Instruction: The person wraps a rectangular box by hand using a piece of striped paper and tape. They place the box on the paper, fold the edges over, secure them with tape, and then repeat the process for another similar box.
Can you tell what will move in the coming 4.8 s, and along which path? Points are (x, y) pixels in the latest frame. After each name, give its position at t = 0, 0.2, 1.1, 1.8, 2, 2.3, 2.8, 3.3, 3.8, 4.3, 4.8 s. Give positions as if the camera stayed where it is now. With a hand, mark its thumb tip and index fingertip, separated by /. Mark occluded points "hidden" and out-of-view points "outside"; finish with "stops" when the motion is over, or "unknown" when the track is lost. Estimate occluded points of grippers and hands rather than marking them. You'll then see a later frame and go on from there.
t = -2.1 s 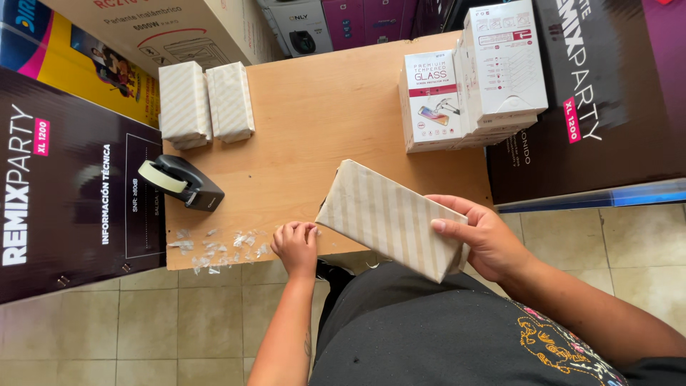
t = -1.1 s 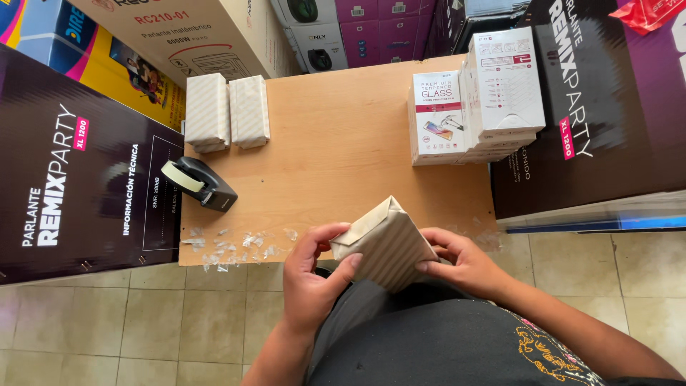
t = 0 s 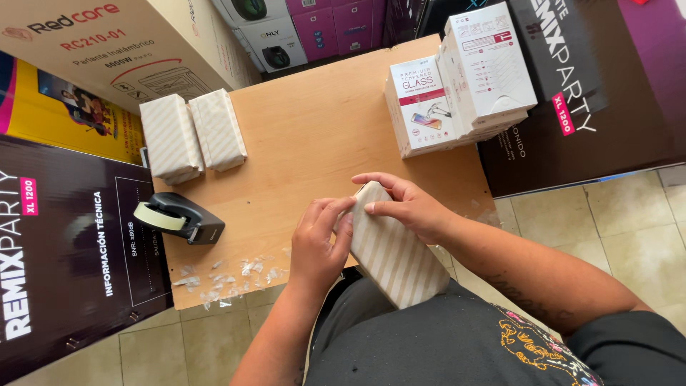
striped wrapping paper: (394, 247) (389, 249) (362, 254) (355, 255) (353, 257) (348, 259) (342, 259) (345, 263) (342, 258) (333, 254) (330, 256)
left hand: (352, 215)/(358, 200) (350, 216)/(353, 206) (331, 217)/(334, 207) (326, 207)/(324, 207) (324, 206)/(322, 208) (316, 206)/(316, 206) (309, 205)/(310, 207) (323, 212)/(323, 209) (308, 198)/(309, 197) (302, 189)/(303, 194) (280, 181)/(284, 187)
right hand: (368, 210)/(357, 181) (363, 212)/(354, 183) (345, 207)/(345, 188) (343, 217)/(349, 177) (342, 217)/(347, 177) (338, 217)/(344, 179) (334, 221)/(341, 182) (339, 222)/(349, 182) (337, 221)/(347, 180) (328, 224)/(333, 182) (324, 230)/(328, 191)

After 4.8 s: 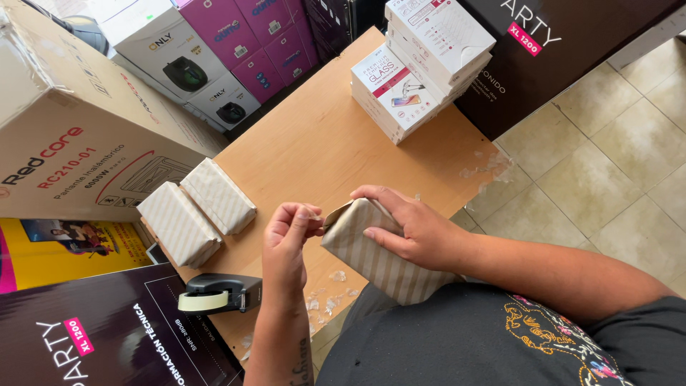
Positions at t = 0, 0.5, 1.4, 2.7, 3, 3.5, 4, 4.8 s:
striped wrapping paper: (386, 252) (402, 234) (403, 227) (450, 195) (459, 181) (417, 191) (406, 202) (394, 195)
left hand: (304, 209)/(310, 213) (294, 248)/(293, 255) (290, 258)/(287, 261) (325, 241)/(341, 236) (369, 229)/(363, 226) (452, 200)/(368, 185) (414, 207)/(367, 193) (396, 218)/(351, 202)
right hand: (368, 232)/(354, 196) (392, 204)/(383, 167) (400, 203)/(393, 155) (450, 193)/(434, 162) (457, 178)/(440, 148) (427, 174)/(391, 128) (420, 188)/(393, 142) (414, 187)/(393, 150)

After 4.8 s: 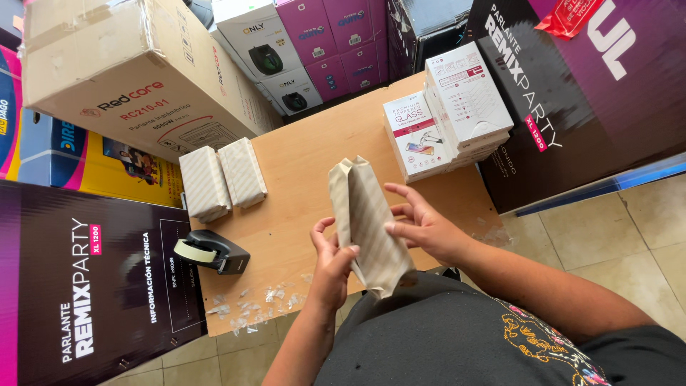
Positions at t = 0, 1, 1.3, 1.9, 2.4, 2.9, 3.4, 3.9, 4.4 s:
striped wrapping paper: (370, 227) (338, 250) (317, 235) (287, 242) (288, 246) (284, 252) (301, 211) (329, 212) (320, 209)
white tempered glass box: hidden (386, 236) (416, 212) (409, 222) (406, 180) (417, 120) (418, 131) stops
left hand: (360, 247)/(333, 219) (313, 271)/(327, 253) (244, 269)/(250, 269) (208, 265)/(213, 275) (222, 258)/(227, 266) (220, 268)/(223, 273) (238, 246)/(240, 242) (283, 246)/(294, 248) (301, 261)/(274, 253)
right hand: (389, 227)/(387, 187) (381, 244)/(397, 204) (431, 204)/(419, 199) (432, 220)/(412, 204) (427, 189)/(413, 151) (388, 150)/(382, 127) (367, 169)/(365, 147) (412, 226)/(408, 223) (376, 209)/(384, 189)

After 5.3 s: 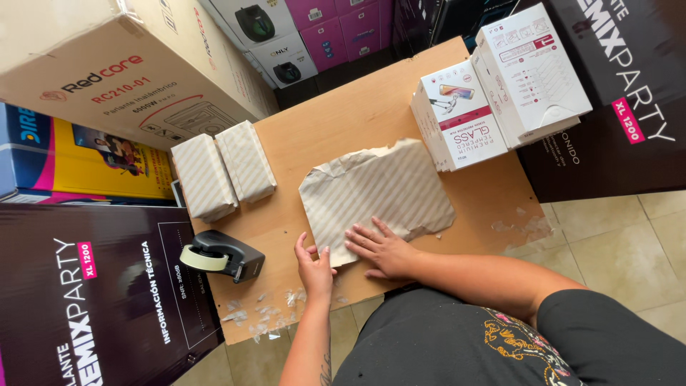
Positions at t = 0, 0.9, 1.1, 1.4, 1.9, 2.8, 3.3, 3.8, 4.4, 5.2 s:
left hand: (325, 249)/(305, 235) (353, 232)/(334, 211) (352, 232)/(333, 210) (351, 215)/(344, 195) (363, 207)/(337, 177) (303, 185)/(304, 171) (357, 193)/(337, 172) stops
right hand: (365, 276)/(345, 243) (407, 241)/(413, 201) (416, 233)/(429, 194) (401, 216)/(387, 191) (376, 185)/(380, 158) unknown

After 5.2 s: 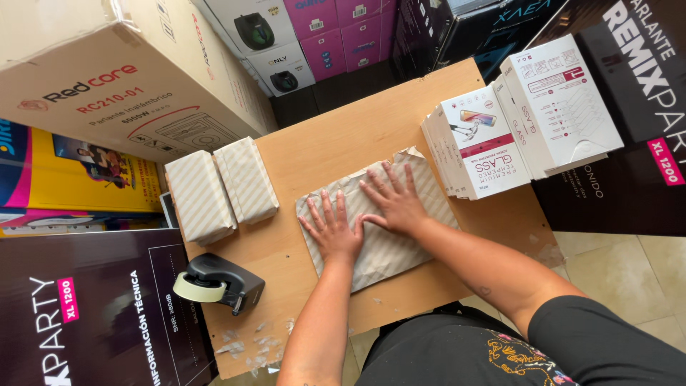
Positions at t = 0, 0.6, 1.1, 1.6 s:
right hand: (363, 217)/(363, 183) (377, 200)/(397, 160) (387, 173)/(394, 157) (393, 162)/(398, 162)

